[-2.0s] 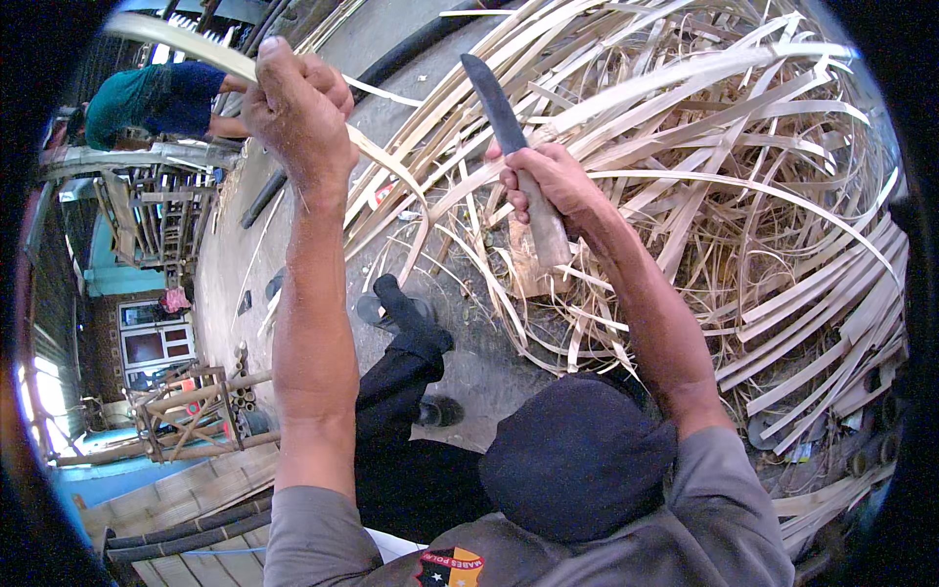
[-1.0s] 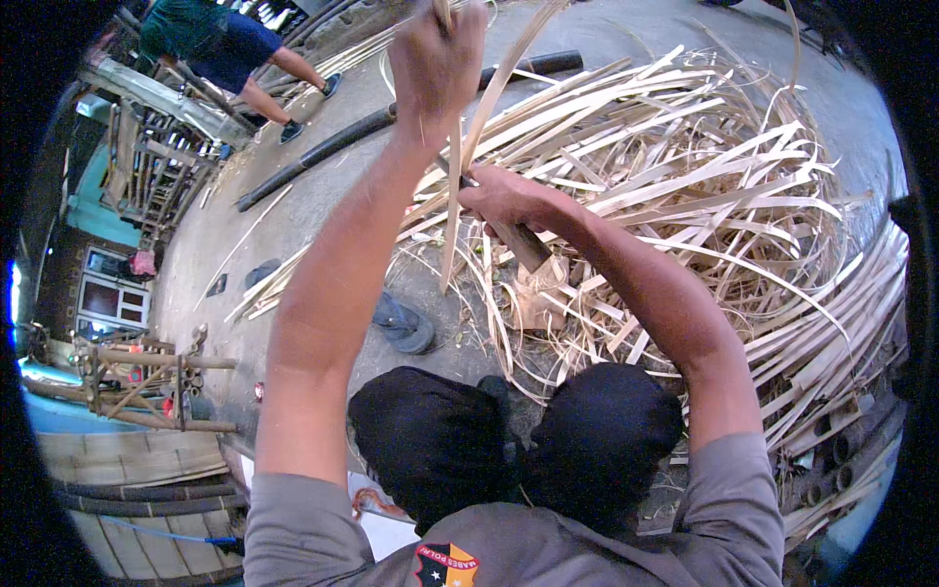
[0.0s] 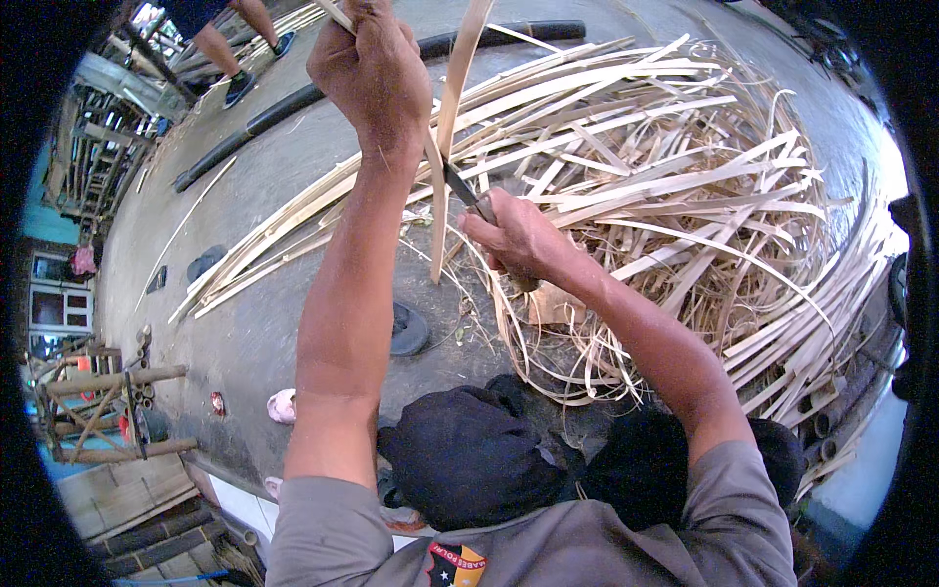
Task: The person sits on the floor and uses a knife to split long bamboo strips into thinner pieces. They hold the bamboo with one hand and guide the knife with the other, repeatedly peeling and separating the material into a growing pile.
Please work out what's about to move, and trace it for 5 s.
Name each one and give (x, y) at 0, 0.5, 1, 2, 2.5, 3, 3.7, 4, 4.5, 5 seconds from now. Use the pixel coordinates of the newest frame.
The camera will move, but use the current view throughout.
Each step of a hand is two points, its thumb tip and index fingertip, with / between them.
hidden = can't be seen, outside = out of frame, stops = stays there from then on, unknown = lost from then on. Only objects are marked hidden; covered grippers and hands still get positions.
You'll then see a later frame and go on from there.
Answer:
knife with wooden handle: (475, 205) (454, 210) (432, 215) (445, 219) (438, 217) (436, 225) (443, 276) (433, 272) (418, 266) (445, 300)
long pale bamboo strip: (431, 147) (418, 144) (378, 172) (273, 111) (360, 98) (303, 143) (247, 211) (403, 102) (556, 142) (547, 190)
left hand: outside/(383, 38) (336, 13)/(388, 58) (308, 11)/(338, 32) (283, 66)/(341, 107) (381, 74)/(395, 124) (311, 109)/(357, 151) (271, 157)/(305, 197) (430, 116)/(422, 105) (513, 188)/(500, 177) (513, 221)/(484, 220)
right hand: (466, 218)/(493, 225) (455, 160)/(478, 169) (427, 231)/(457, 231) (442, 224)/(467, 234) (438, 234)/(460, 226) (433, 240)/(458, 233) (439, 288)/(454, 278) (443, 293)/(458, 284) (432, 292)/(425, 276) (434, 319)/(443, 294)

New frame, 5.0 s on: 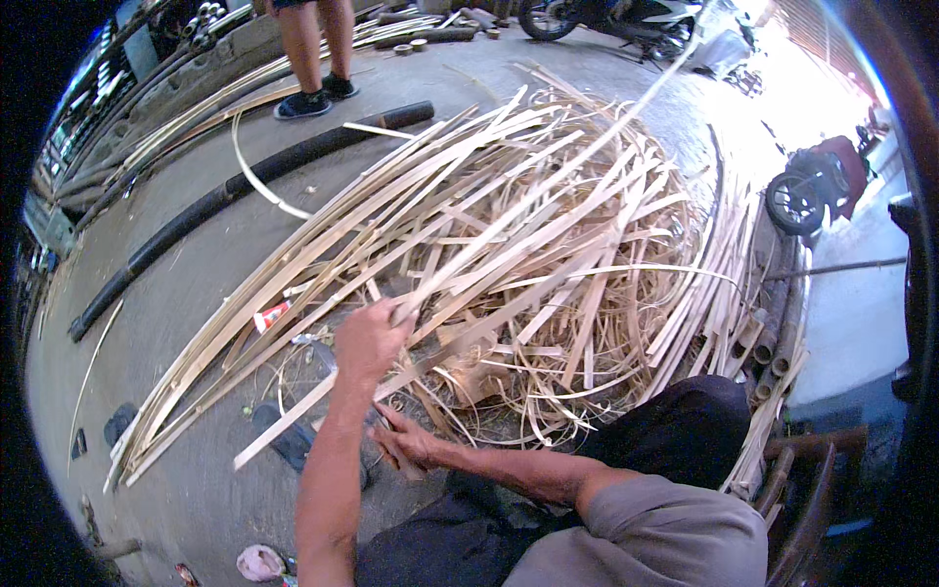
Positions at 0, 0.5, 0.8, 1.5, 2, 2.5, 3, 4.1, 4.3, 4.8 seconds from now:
knife with wooden handle: (373, 414) (378, 462) (388, 480) (568, 263) (543, 292) (513, 327) (562, 319) (586, 414) (582, 417) (583, 407)
long pale bamboo strip: (440, 279) (482, 268) (472, 296) (436, 350) (442, 400) (437, 370) (437, 376) (582, 153) hidden hidden
flat pale bamboo strip: hidden hidden hidden hidden hidden hidden hidden hidden (570, 266) (559, 250)
left hand: (417, 318)/(389, 325) (466, 313)/(447, 299) (527, 336)/(515, 333) (326, 432)/(302, 438) (273, 471)/(252, 480) (286, 443)/(260, 451) (270, 460)/(251, 468) (595, 157)/(580, 148) (532, 275)/(510, 275) (510, 331)/(497, 327)
right hand: (370, 435)/(367, 409) (374, 480)/(368, 453) (397, 502)/(384, 487) (570, 286)/(584, 273) (610, 325)/(624, 315) (574, 356)/(582, 333) (590, 360)/(599, 346) (586, 430)/(591, 430) (585, 433)/(592, 440) (582, 422)/(588, 430)

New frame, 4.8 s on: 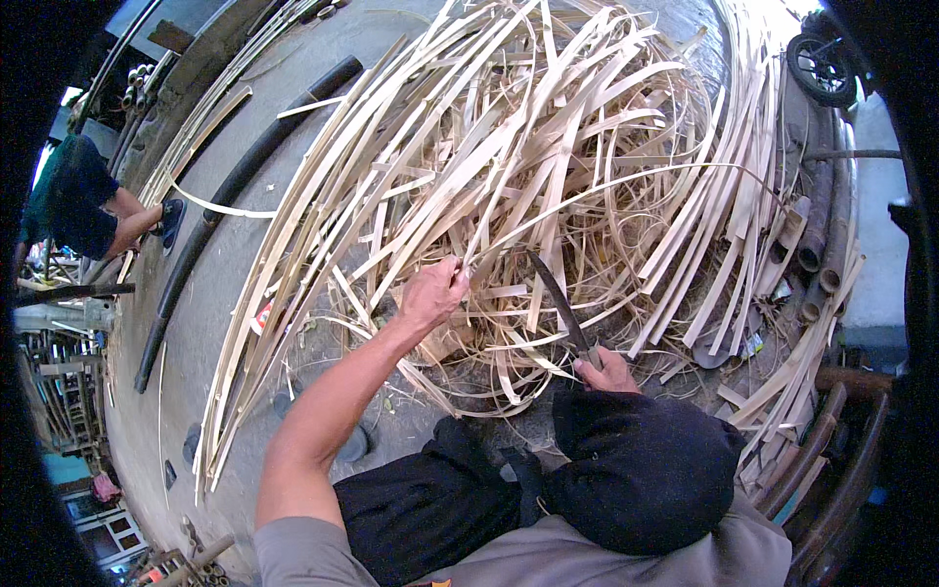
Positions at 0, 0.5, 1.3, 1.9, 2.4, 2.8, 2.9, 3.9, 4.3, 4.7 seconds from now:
knife with wooden handle: (581, 342) (582, 337) (584, 334) (587, 329) (537, 357) (496, 347) (490, 349) (545, 355) stops
flat pale bamboo strip: (506, 169) (505, 172) (539, 171) (535, 110) hidden hidden hidden hidden hidden hidden
long flat bamboo slat: hidden hidden hidden hidden (391, 174) (473, 110) (491, 99) (651, 196) (649, 198) (655, 211)
left hand: (466, 276)/(455, 273) (477, 270)/(485, 274) (503, 259)/(497, 250) (401, 205)/(387, 196) (350, 267)/(342, 274) (424, 192)/(418, 211) (451, 180)/(450, 201) (569, 307)/(564, 330) (573, 296)/(571, 312) (596, 285)/(586, 299)
right hand: (576, 363)/(587, 369) (578, 356)/(581, 360) (578, 353)/(579, 356) (580, 353)/(589, 351) (549, 378)/(561, 359) (502, 356)/(520, 338) (487, 373)/(490, 346) (620, 220)/(600, 234) (623, 226)/(602, 234) (617, 260)/(597, 261)

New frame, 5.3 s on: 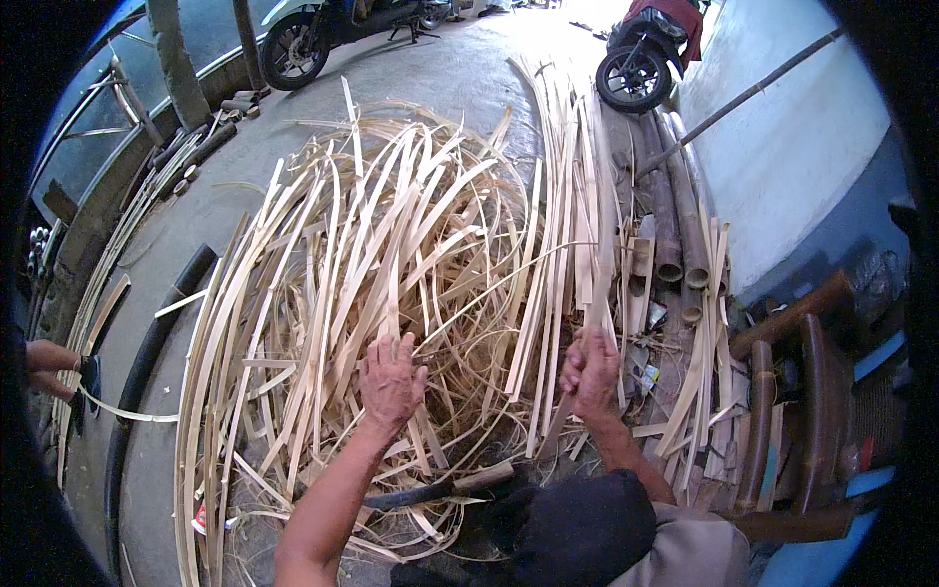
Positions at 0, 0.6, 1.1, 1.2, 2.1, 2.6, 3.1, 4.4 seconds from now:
knife with wooden handle: (448, 487) (448, 487) (448, 487) (448, 487) (448, 487) (448, 487) (448, 487) (427, 479)
long flat bamboo slat: (602, 271) (600, 262) (574, 283) (567, 281) (569, 283) (613, 266) hidden hidden
thin pale bamboo strip: (390, 301) (307, 280) (329, 302) (329, 301) (337, 300) (334, 311) (303, 359) hidden
left hand: (422, 371)/(409, 340) (317, 344)/(315, 338) (350, 374)/(326, 358) (353, 376)/(330, 359) (352, 378)/(333, 358) (349, 380)/(334, 363) (294, 423)/(293, 418) (305, 520)/(273, 512)
right hand: (590, 329)/(577, 337) (594, 318)/(585, 325) (565, 321)/(562, 330) (562, 323)/(564, 335) (564, 332)/(560, 335) (613, 307)/(607, 315) (638, 297)/(649, 288) (433, 471)/(421, 461)

